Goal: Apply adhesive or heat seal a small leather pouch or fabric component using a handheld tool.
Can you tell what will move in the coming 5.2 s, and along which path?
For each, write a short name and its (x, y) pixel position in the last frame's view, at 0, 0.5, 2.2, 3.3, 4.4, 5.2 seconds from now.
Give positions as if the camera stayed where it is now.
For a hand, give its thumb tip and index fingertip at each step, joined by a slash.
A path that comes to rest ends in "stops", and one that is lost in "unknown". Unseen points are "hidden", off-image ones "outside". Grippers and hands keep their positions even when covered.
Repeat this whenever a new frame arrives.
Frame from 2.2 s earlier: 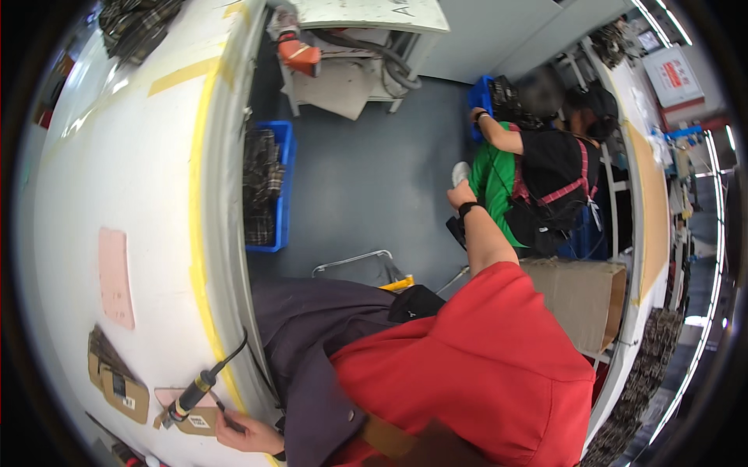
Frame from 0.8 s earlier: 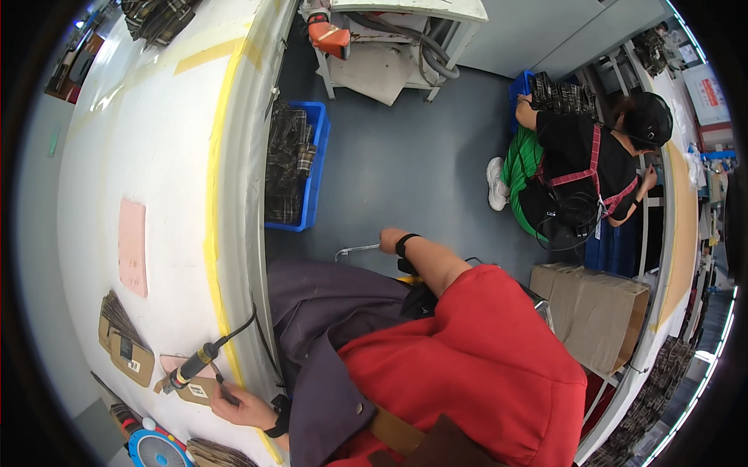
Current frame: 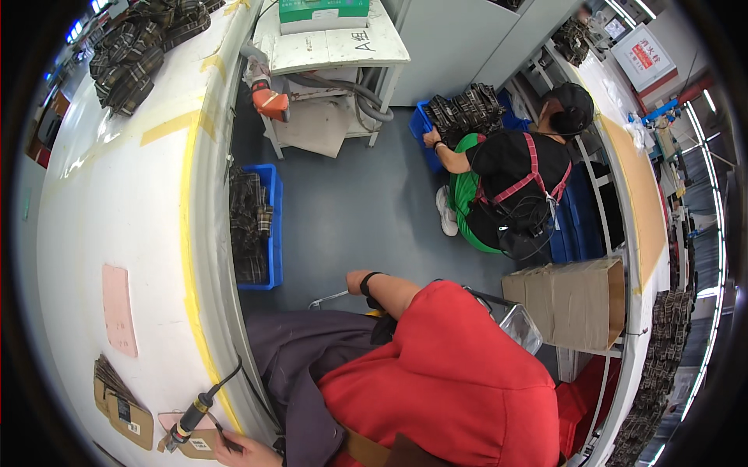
right hand: (354, 289)/(355, 288) (351, 290)/(354, 289) (364, 294)/(373, 294) (356, 291)/(361, 291) (331, 272)/(329, 266) (247, 290)/(230, 276)

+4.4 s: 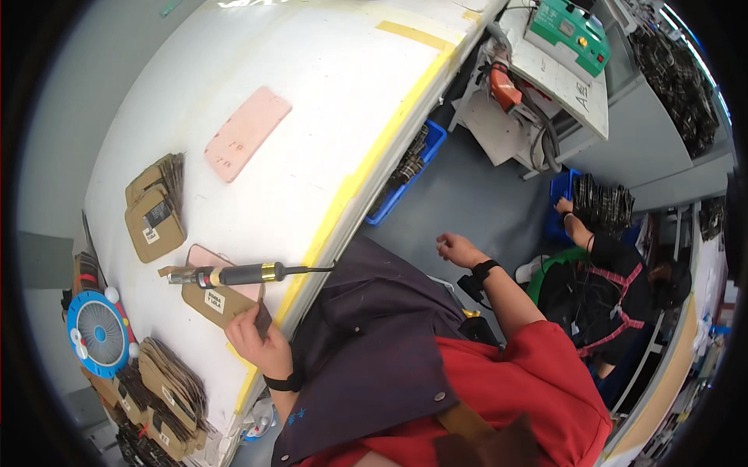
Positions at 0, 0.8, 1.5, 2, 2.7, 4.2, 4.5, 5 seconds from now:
blue crate of tan fabric pieces: hidden hidden hidden hidden hidden (596, 259) (596, 259) (562, 233)
left hand: (260, 319)/(254, 309) (252, 312)/(241, 311) (254, 312)/(244, 311) (254, 312)/(243, 311) (252, 310)/(242, 309) (242, 313)/(229, 310) (216, 320)/(202, 320) (322, 262)/(318, 237)
right hand: (435, 248)/(434, 242) (372, 210)/(368, 189) (369, 220)/(363, 206) (375, 220)/(372, 208) (379, 220)/(375, 207) (455, 256)/(462, 247) (492, 262)/(500, 261) (498, 257)/(502, 257)

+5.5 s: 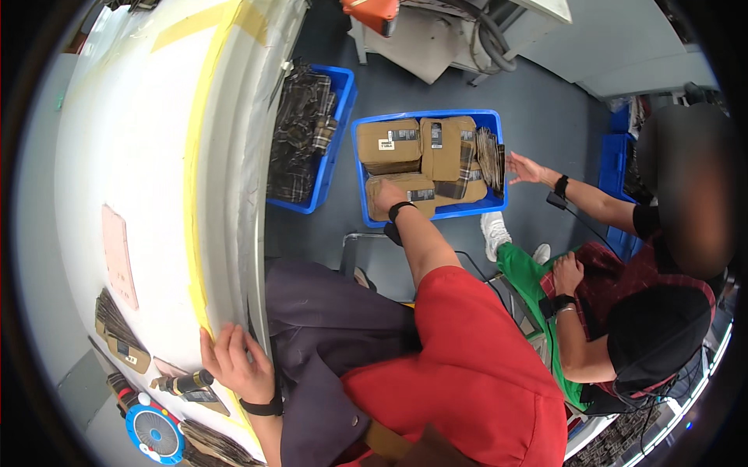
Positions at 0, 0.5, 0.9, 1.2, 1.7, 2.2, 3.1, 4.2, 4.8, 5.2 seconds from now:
blue crate of tan fabric pieces: (429, 167) (389, 166) (397, 169) (396, 168) (392, 172) (382, 192) (382, 192) (382, 192) (337, 182) (321, 183)
left hand: (239, 341)/(234, 329) (242, 345)/(241, 338) (238, 343)/(237, 335) (239, 347)/(237, 338) (244, 348)/(242, 341) (247, 340)/(244, 335) (254, 343)/(251, 339) (268, 347)/(263, 347) (271, 354)/(264, 350) (274, 353)/(267, 351)
right hand: (377, 196)/(382, 185) (348, 204)/(350, 199) (405, 239)/(411, 224) (387, 246)/(392, 234) (375, 251)/(386, 231) (352, 258)/(358, 233) (392, 55)/(406, 24) (388, 258)/(389, 250) (355, 224)/(356, 216) (322, 255)/(324, 244)

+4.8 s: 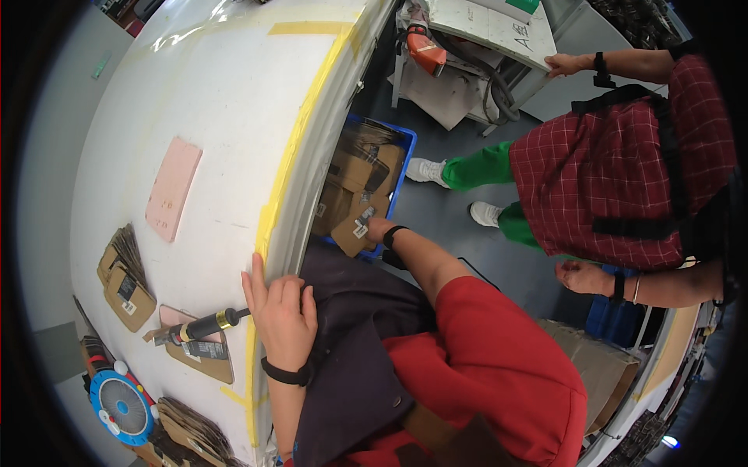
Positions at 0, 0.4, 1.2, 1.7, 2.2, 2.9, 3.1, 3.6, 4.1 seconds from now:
handheld heat sealing tool: (193, 329) (193, 329) (193, 329) (186, 333) (184, 327) (238, 349) (223, 345) (246, 345) (248, 347)
blue crate of tan fabric pieces: (365, 184) (353, 183) (276, 273) stops
left hand: (303, 291)/(299, 284) (305, 293)/(300, 288) (236, 370)/(221, 374) (234, 346)/(201, 346) (239, 351)/(217, 341) (244, 351)/(239, 350) stops
right hand: (368, 233)/(369, 229) (339, 253)/(339, 248) (238, 325)/(207, 305) (226, 327)/(207, 307) (211, 322)/(214, 303) (284, 348)/(284, 327) (263, 344)/(263, 326) (297, 337)/(287, 313) (294, 338)/(288, 314)

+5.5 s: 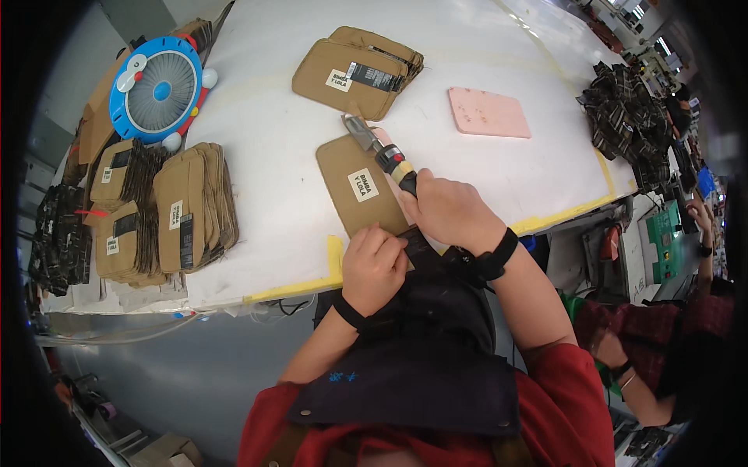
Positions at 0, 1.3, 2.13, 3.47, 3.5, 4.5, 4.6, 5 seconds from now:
handheld heat sealing tool: (393, 161) (393, 148) (472, 144) (435, 126) (429, 127) (407, 163) (413, 161) (425, 158)
tan labeled fabric pouch piece: (359, 187) (343, 189) (184, 209) stops
tan labeled fabric pouch piece: (345, 79) (345, 79) (345, 79) (348, 217) (348, 218) (333, 209) stops
large pink board: (395, 181) (395, 181) (395, 181) (401, 157) (399, 157) (395, 201) (396, 199) (403, 193)
left hand: (396, 248)/(400, 247) (342, 236)/(334, 221) (161, 224)/(155, 199) (345, 265)/(340, 249) (344, 265)/(340, 245) (340, 251)/(337, 212) (340, 251)/(336, 212) (353, 242)/(342, 205)
right hand: (405, 195)/(429, 195) (396, 205)/(402, 188) (447, 192)/(455, 183) (425, 178)/(438, 162) (421, 177)/(436, 159) (418, 217)/(424, 198) (424, 214)/(430, 195) (433, 208)/(443, 188)

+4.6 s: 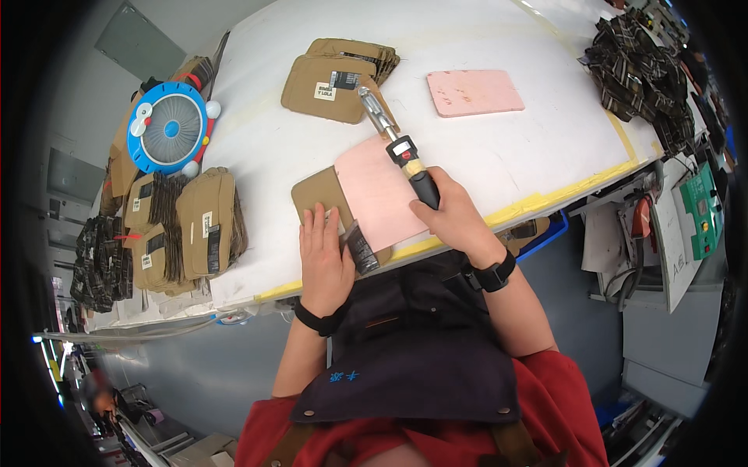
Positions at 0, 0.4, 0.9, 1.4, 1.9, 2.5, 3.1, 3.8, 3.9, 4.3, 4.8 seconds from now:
handheld heat sealing tool: (403, 153) (415, 148) (478, 110) (460, 119) (453, 110) stops
large pink board: (379, 193) (385, 186) (377, 164) stops
stack of tan fabric pouch pieces: hidden hidden hidden (493, 252) (493, 252) (476, 256) (466, 249) (477, 257) (469, 254) (530, 264) (607, 228)
left hand: (341, 247)/(332, 211) (352, 238)/(337, 204) (349, 240)/(331, 211) (432, 235)/(453, 204) (453, 178)/(466, 156) (498, 211)/(546, 170) (504, 225)/(554, 172) (512, 229)/(556, 183) (499, 216)/(546, 174) (511, 214)/(553, 172) (604, 250)/(592, 158)
right hand: (415, 204)/(422, 185) (423, 197)/(433, 176) (479, 151)/(490, 146) (481, 196)/(500, 173) (492, 273)/(493, 272) (491, 254)/(510, 253) (482, 247)/(492, 259) (492, 253)/(498, 263) (486, 250)/(491, 257) (554, 269)/(555, 262) (654, 220)/(645, 198)

